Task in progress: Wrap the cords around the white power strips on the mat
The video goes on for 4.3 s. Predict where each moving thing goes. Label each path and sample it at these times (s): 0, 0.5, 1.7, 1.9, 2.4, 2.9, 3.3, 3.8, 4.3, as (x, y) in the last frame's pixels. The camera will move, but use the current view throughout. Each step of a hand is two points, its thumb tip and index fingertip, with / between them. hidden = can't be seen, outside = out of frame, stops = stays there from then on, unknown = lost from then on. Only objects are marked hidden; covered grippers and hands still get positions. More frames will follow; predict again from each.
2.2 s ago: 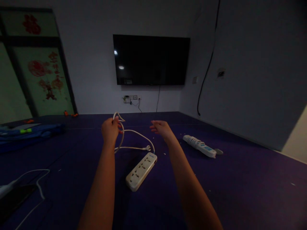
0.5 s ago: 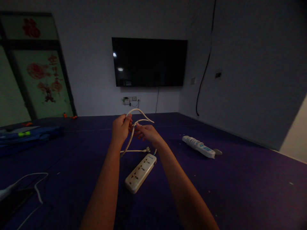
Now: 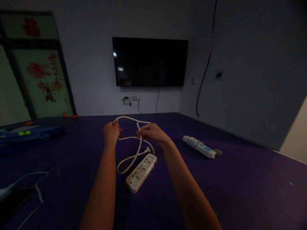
white power strip with cord: (141, 172) (141, 172) hidden hidden (144, 155) (126, 132) (125, 120) (128, 118) (131, 127)
left hand: (117, 121)/(119, 127) (107, 129)/(109, 133) unknown
right hand: (135, 133)/(139, 137) (147, 117)/(148, 121) (166, 115)/(167, 118) (166, 117)/(168, 121) (154, 124)/(154, 127) (152, 125)/(143, 134) (148, 118)/(139, 122) (140, 128)/(139, 131) (143, 134)/(144, 135)

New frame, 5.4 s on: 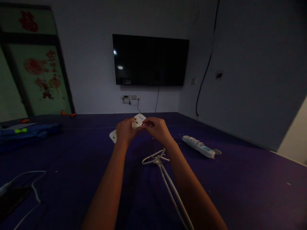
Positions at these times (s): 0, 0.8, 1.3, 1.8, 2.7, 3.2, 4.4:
white power strip with cord: (130, 127) (113, 117) (95, 112) (102, 114) (124, 121) (134, 130) (150, 125)
left hand: (141, 128)/(135, 120) (120, 119)/(112, 109) unknown
right hand: (140, 128)/(141, 125) (124, 173)/(123, 170) (157, 131)/(156, 131) (168, 134)/(168, 134) (123, 156)/(119, 158) (159, 115)/(152, 116) (159, 117)/(157, 119)

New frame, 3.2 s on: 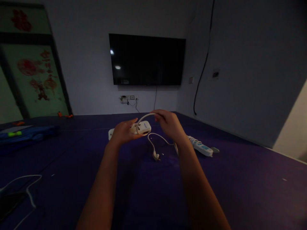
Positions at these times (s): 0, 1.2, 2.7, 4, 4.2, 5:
white power strip with cord: (131, 130) (147, 126) (121, 125) (148, 136) (152, 140) (153, 127)
left hand: (142, 136)/(139, 121) (155, 135)/(146, 107) (129, 124)/(115, 114) (155, 145)/(164, 116) (158, 149)/(168, 119) (162, 138)/(156, 112)
right hand: (156, 115)/(149, 116) (156, 117)/(154, 119) (137, 137)/(137, 139) (157, 122)/(158, 127) (157, 127)/(159, 130) (155, 121)/(153, 122)

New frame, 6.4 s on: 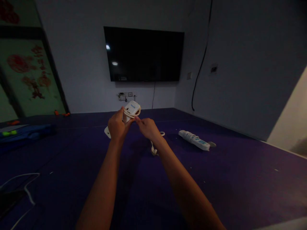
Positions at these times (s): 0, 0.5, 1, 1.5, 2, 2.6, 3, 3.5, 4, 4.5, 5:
white power strip with cord: (125, 118) (130, 117) (132, 114) (138, 114) (143, 113) (142, 113) (135, 113) (124, 116) (135, 130) (137, 140) (136, 144)
left hand: (135, 119)/(124, 107) (138, 118)/(129, 107) (140, 120)/(132, 105) (144, 124)/(135, 100) (147, 127)/(138, 101) (147, 124)/(135, 101) (140, 121)/(127, 103) (129, 123)/(114, 107) (133, 140)/(136, 116) (133, 152)/(136, 138) (132, 155)/(137, 142)
right hand: (134, 117)/(138, 131) (136, 116)/(144, 130) (141, 113)/(143, 124) (152, 106)/(148, 115) (156, 105)/(153, 114) (155, 105)/(151, 114) (144, 123)/(142, 124) (150, 131)/(143, 131) (150, 119)/(144, 120) (154, 120)/(151, 118) (147, 122)/(143, 121)

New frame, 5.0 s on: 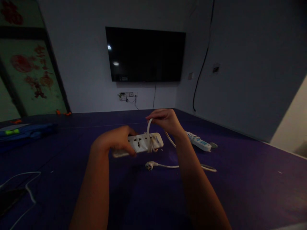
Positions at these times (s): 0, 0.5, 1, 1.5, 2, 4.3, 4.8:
white power strip with cord: (138, 144) (140, 142) (141, 125) (133, 113) (110, 112) (145, 113) (117, 109)
left hand: (134, 155)/(138, 142) (135, 154)/(145, 139) (140, 138)/(143, 120) (135, 124)/(131, 108) (117, 119)/(105, 108) (147, 124)/(141, 104) (124, 116)/(109, 101)
right hand: (149, 121)/(145, 120) (145, 126)/(143, 124) (150, 117)/(148, 118) (142, 122)/(141, 129) (140, 123)/(141, 125) (146, 118)/(145, 120) (144, 120)/(145, 127)

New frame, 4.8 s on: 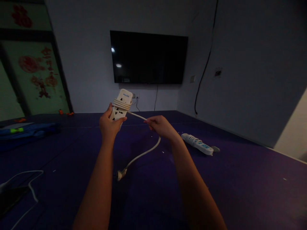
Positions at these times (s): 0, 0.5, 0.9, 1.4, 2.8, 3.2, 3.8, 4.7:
white power strip with cord: (119, 110) (131, 111) (128, 107) (129, 110) (158, 136) (151, 115) (129, 107) (137, 118)
left hand: (126, 118)/(112, 102) (137, 118)/(123, 102) (135, 115)/(127, 102) (135, 117)/(123, 102) (154, 148)/(160, 118) (152, 128)/(145, 106) (134, 115)/(121, 100) (135, 128)/(132, 104)
right hand: (146, 122)/(147, 129) (154, 113)/(151, 117) (152, 113)/(149, 117) (150, 118)/(148, 121) (157, 118)/(155, 122) unknown

